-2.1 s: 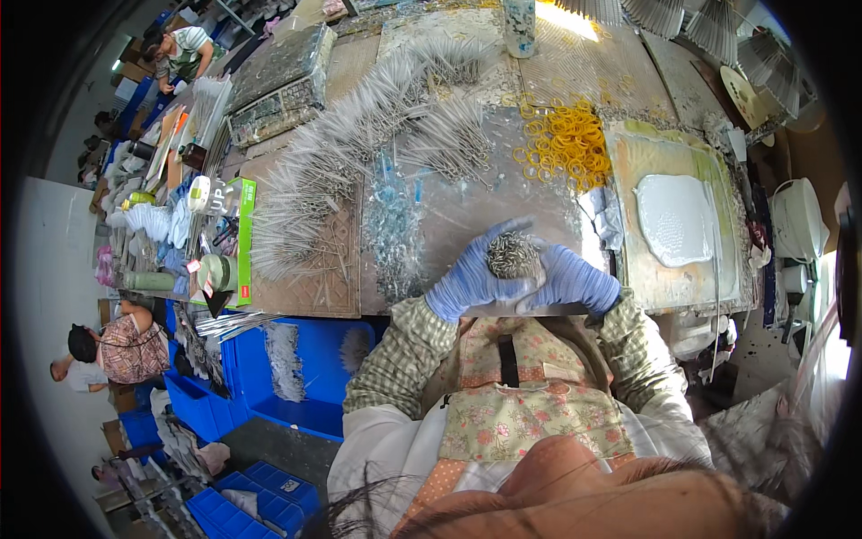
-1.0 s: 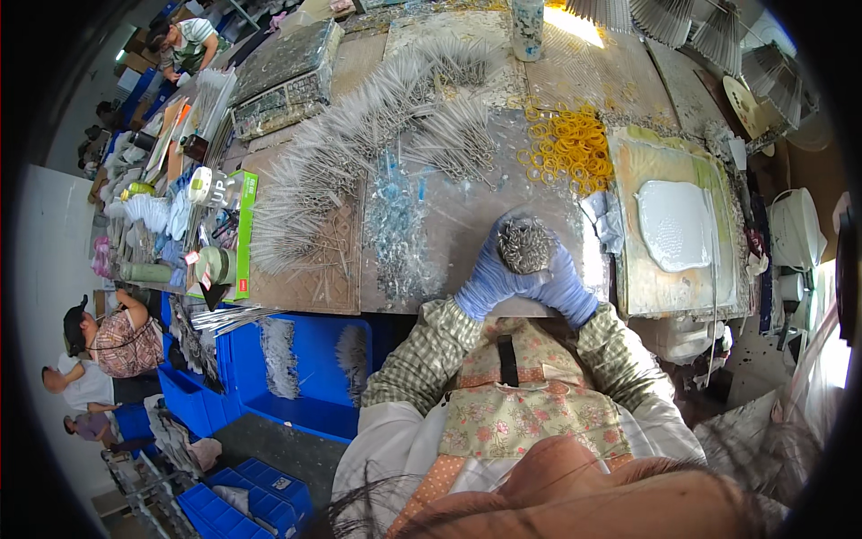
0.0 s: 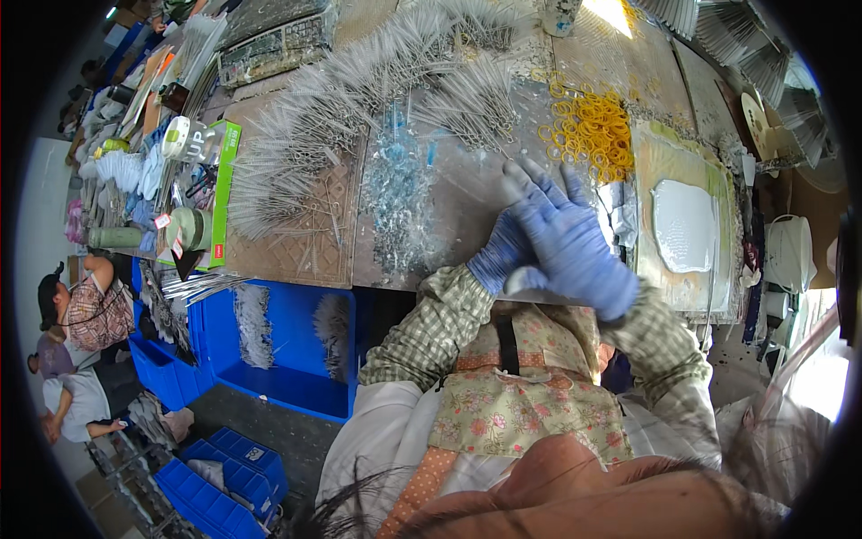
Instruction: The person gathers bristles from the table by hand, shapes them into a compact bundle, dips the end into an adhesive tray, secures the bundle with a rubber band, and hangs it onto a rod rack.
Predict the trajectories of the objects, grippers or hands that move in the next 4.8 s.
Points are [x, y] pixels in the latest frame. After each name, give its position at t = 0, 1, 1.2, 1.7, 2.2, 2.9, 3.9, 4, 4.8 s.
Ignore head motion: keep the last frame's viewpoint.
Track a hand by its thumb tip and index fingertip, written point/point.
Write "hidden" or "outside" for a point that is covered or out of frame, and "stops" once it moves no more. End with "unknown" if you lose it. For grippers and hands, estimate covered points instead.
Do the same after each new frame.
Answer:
bundle of wire-stem bristle brushes: hidden hidden hidden [547, 211] hidden hidden hidden hidden [326, 293]
left hand: [575, 252]/[569, 209] [575, 242]/[572, 214] [576, 234]/[574, 209] [590, 224]/[587, 199] [583, 246]/[585, 219] [566, 232]/[562, 216] [567, 230]/[564, 204] [565, 236]/[555, 207] [333, 280]/[303, 261]
right hand: [514, 285]/[535, 155] [513, 236]/[524, 166] [511, 256]/[521, 186] [518, 221]/[527, 157] [505, 256]/[510, 199] [499, 230]/[518, 215] [518, 211]/[523, 197] [529, 216]/[534, 196] [443, 373]/[425, 331]

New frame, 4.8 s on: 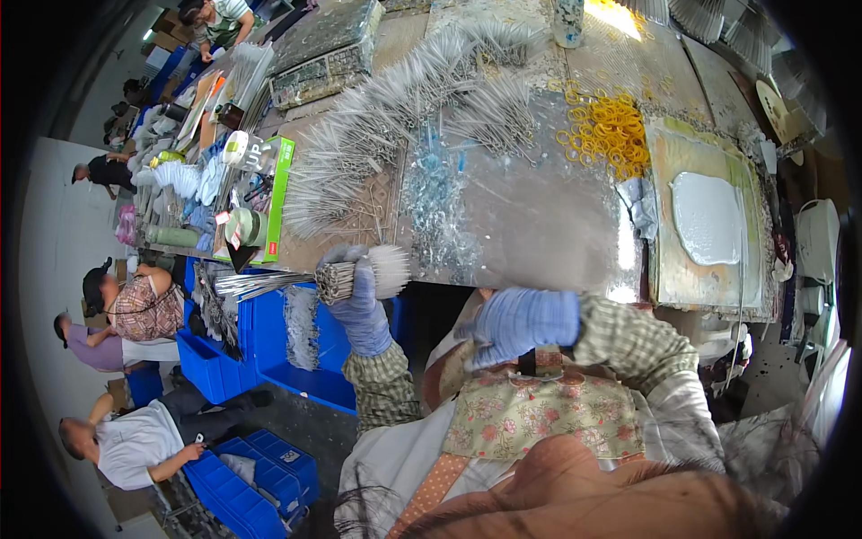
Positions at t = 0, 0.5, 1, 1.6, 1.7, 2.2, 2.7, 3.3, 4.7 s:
bundle of wire-stem bristle brushes: [361, 276] [417, 266] [514, 241] [562, 232] [563, 239] [563, 235] [547, 229] [549, 227] [564, 236]
left hand: [367, 263]/[343, 250] [430, 258]/[406, 237] [550, 252]/[529, 212] [573, 267]/[565, 192] [578, 277]/[578, 200] [584, 269]/[576, 204] [571, 262]/[558, 193] [574, 264]/[556, 187] [573, 280]/[564, 211]
right hand: [467, 357]/[454, 319] [481, 454]/[451, 423] [546, 308]/[555, 224] [553, 281]/[550, 212] [552, 284]/[554, 214] [548, 274]/[574, 206] [557, 293]/[557, 214] [547, 270]/[560, 202] [552, 268]/[569, 207]

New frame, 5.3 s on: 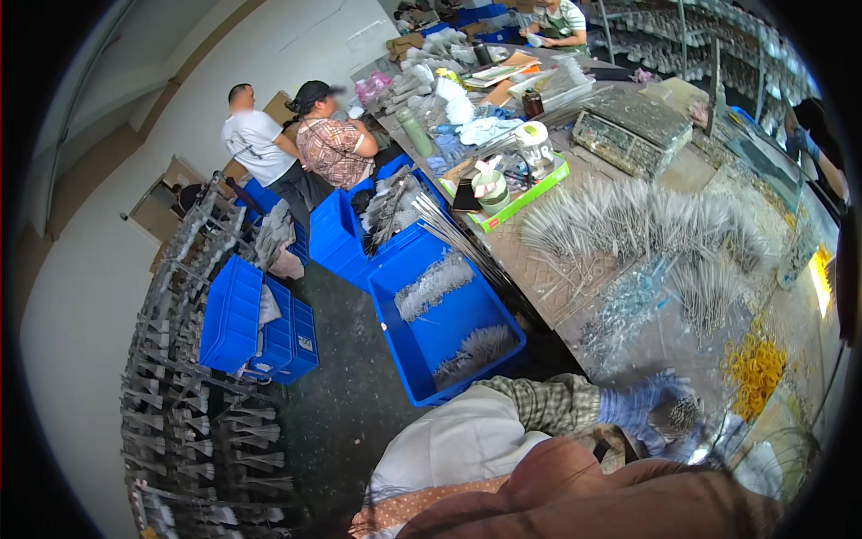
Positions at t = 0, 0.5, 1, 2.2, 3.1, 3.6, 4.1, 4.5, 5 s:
bundle of wire-stem bristle brushes: [676, 415] [677, 415] [680, 413] [681, 402] [670, 407] [672, 410] [665, 408] [668, 394] [667, 394]
left hand: [657, 447]/[691, 399] [660, 445]/[687, 404] [660, 437]/[690, 391] [653, 429]/[673, 399] [663, 441]/[698, 391] [663, 439]/[698, 386] [654, 439]/[695, 378] [666, 429]/[695, 376] [657, 436]/[685, 381]
right hand: [646, 427]/[693, 399] [648, 424]/[694, 400] [654, 423]/[687, 405] [658, 422]/[683, 402] [637, 428]/[684, 394] [647, 419]/[694, 391] [637, 423]/[689, 388] [634, 433]/[678, 385] [639, 421]/[681, 387]

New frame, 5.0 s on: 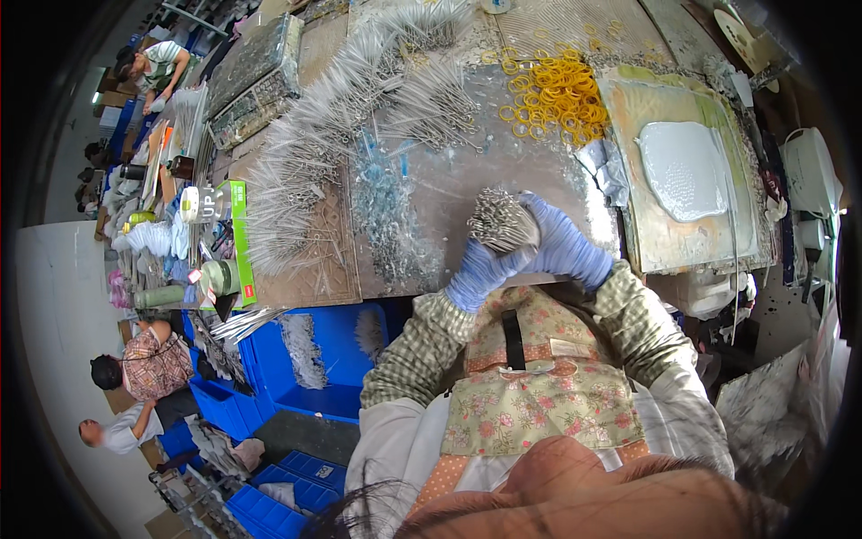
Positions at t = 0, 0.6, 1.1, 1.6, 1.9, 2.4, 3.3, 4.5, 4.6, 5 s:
bundle of wire-stem bristle brushes: [502, 221] [505, 218] [519, 221] [518, 220] [510, 225] [528, 214] [524, 218] [529, 201] [535, 205] hidden
left hand: [538, 260]/[505, 191] [544, 264]/[508, 191] [547, 259]/[507, 176] [540, 248]/[502, 176] [540, 256]/[519, 188] [546, 248]/[523, 174] [551, 245]/[521, 180] [559, 219]/[546, 185] stops
right hand: [510, 267]/[507, 199] [511, 256]/[513, 193] [516, 242]/[520, 188] [514, 252]/[518, 188] [510, 268]/[503, 199] [520, 249]/[523, 181] [517, 254]/[524, 190] [496, 270]/[489, 140] [497, 244]/[476, 139] [469, 242]/[468, 170]

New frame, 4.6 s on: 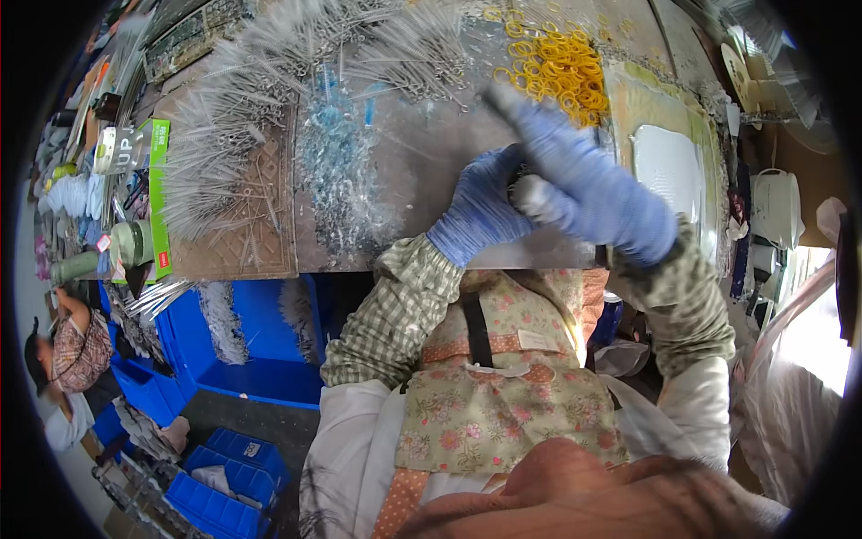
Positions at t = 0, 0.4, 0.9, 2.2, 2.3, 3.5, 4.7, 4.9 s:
bundle of wire-stem bristle brushes: [520, 182] hidden hidden hidden [499, 193] [500, 196] [478, 196] [475, 207]
left hand: [545, 201]/[536, 162] [545, 203]/[533, 163] [552, 210]/[541, 174] [537, 216]/[524, 187] [524, 222]/[515, 191] [528, 231]/[511, 161] [519, 244]/[492, 156] [514, 246]/[501, 161]
right hand: [506, 228]/[489, 95] [455, 217]/[459, 130] [469, 209]/[473, 155] [461, 255]/[476, 140] [530, 256]/[542, 115] [486, 229]/[503, 161] [470, 228]/[487, 159] [491, 275]/[476, 184]

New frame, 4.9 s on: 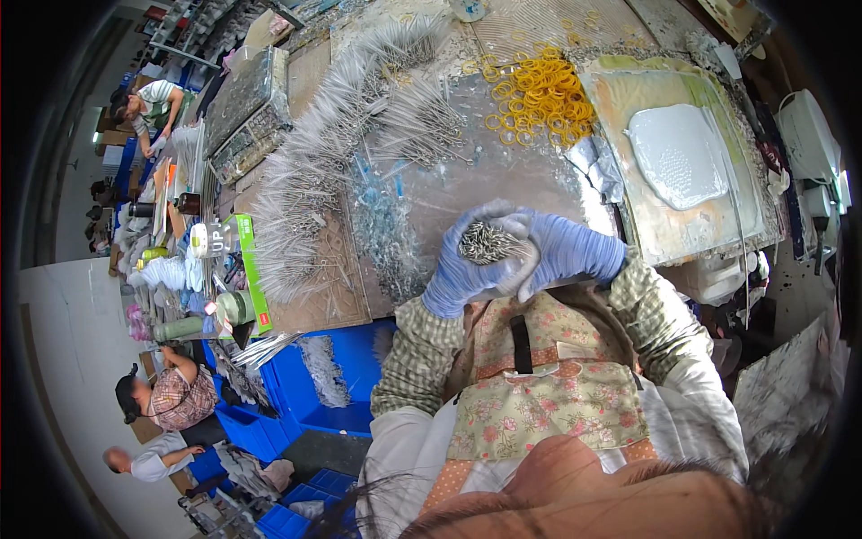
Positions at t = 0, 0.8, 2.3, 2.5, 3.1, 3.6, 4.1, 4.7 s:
bundle of wire-stem bristle brushes: [490, 244] [516, 226] [508, 230] [498, 231] [511, 227] [492, 235] [505, 233] [512, 224]
left hand: [523, 270]/[504, 200] [545, 252]/[502, 188] [536, 256]/[487, 187] [538, 263]/[496, 194] [541, 254]/[505, 193] [530, 252]/[492, 186] [538, 274]/[501, 195] [546, 253]/[505, 183]
right hand: [519, 298]/[492, 224] [509, 263]/[507, 205] [504, 264]/[503, 197] [505, 255]/[503, 197] [511, 249]/[502, 200] [507, 274]/[507, 191] [510, 279]/[500, 205] [512, 253]/[507, 192]

